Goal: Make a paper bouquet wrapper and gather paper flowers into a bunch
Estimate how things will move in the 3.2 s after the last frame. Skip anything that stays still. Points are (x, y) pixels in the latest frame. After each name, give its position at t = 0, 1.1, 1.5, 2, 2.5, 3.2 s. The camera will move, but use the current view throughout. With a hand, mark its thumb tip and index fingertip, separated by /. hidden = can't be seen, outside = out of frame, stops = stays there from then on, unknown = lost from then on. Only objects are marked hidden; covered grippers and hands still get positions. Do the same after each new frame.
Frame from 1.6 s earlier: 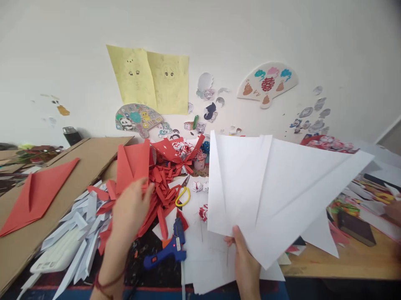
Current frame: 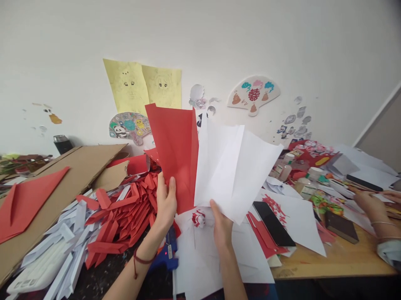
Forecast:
white pleated paper wrapper: (232, 169) (247, 167) (242, 171) (241, 173) (247, 175) (244, 175)
folded red paper sheet: (175, 154) (176, 153) (177, 151) (174, 155) (179, 151) (180, 146)
left hand: (175, 176)/(170, 167) (195, 189)/(188, 181) (194, 189)/(189, 184) (194, 191)/(191, 187) (195, 189)/(193, 190) (197, 190)/(196, 187)

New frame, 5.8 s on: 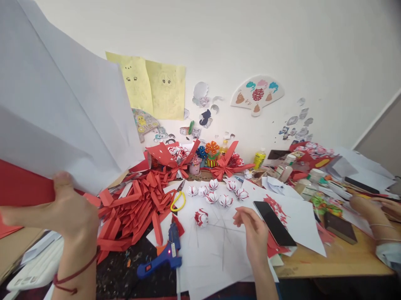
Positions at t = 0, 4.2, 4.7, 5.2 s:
folded red paper sheet: (7, 227) (7, 227) (38, 194) (64, 149)
right hand: (243, 212)/(238, 211) (225, 224)/(226, 213) (228, 225)/(230, 215) (229, 223)/(230, 213)

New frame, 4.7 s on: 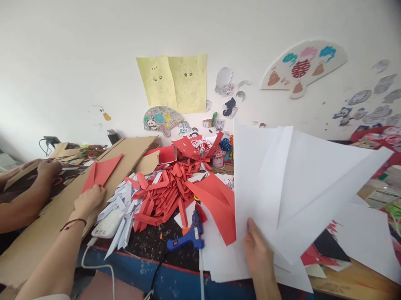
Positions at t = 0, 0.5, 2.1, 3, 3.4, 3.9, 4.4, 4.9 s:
white pleated paper wrapper: (289, 187) (290, 188) (207, 147) (204, 148) (194, 120) (195, 144) (196, 151) (219, 138)
folded red paper sheet: (218, 203) (218, 201) (190, 175) (189, 177) hidden hidden hidden (195, 162)
folded red paper sheet: (100, 175) (113, 142) (244, 145) (237, 149) (271, 115) (262, 132) (255, 144) (312, 141)
left hand: (106, 186)/(99, 192) (114, 153)/(115, 151) (222, 167)/(229, 160) (193, 239)/(188, 217) (193, 174)/(185, 159) (201, 175)/(196, 164) (202, 176)/(194, 158) (215, 177)/(203, 165)
right hand: (251, 220)/(255, 210) (252, 217)/(255, 207) (216, 180)/(217, 169) (217, 182)/(218, 170) (224, 189)/(223, 181) unknown

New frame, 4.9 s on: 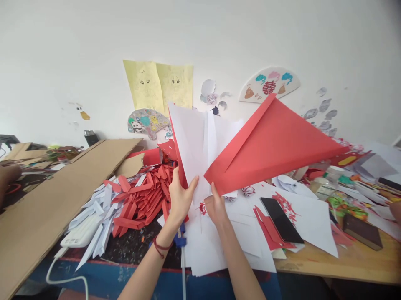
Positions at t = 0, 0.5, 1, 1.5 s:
white pleated paper wrapper: (202, 142) (215, 133) (209, 136) (207, 135)
folded red paper sheet: (179, 163) (173, 136) (168, 138) (166, 136)
folded red paper sheet: (273, 146) (271, 162) (271, 156) (262, 160)
left hand: (197, 176)/(187, 166) (206, 186)/(203, 181) (204, 185)/(200, 180) (203, 186)/(197, 179)
right hand: (214, 182)/(210, 176) (216, 183)/(211, 177) (209, 186)/(202, 184) (206, 187)/(203, 181)

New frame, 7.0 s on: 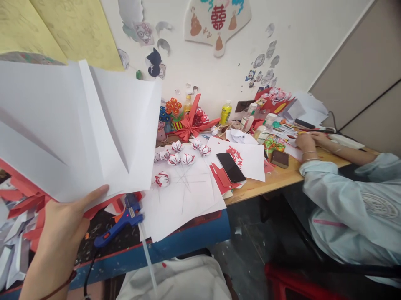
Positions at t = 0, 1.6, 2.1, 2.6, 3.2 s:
white pleated paper wrapper: hidden hidden outside (183, 153) (214, 165)
folded red paper sheet: hidden hidden (65, 212) (118, 140) (191, 201)
blue hot glue gun: (124, 220) (124, 220) (124, 220) (124, 220) (133, 217)

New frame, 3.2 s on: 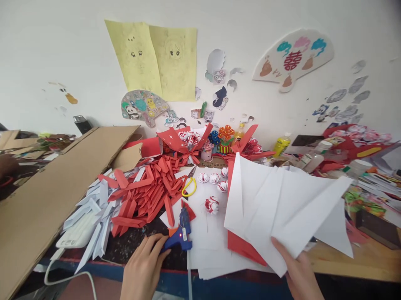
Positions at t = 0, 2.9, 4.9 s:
blue hot glue gun: (180, 234) (186, 205) (186, 205)

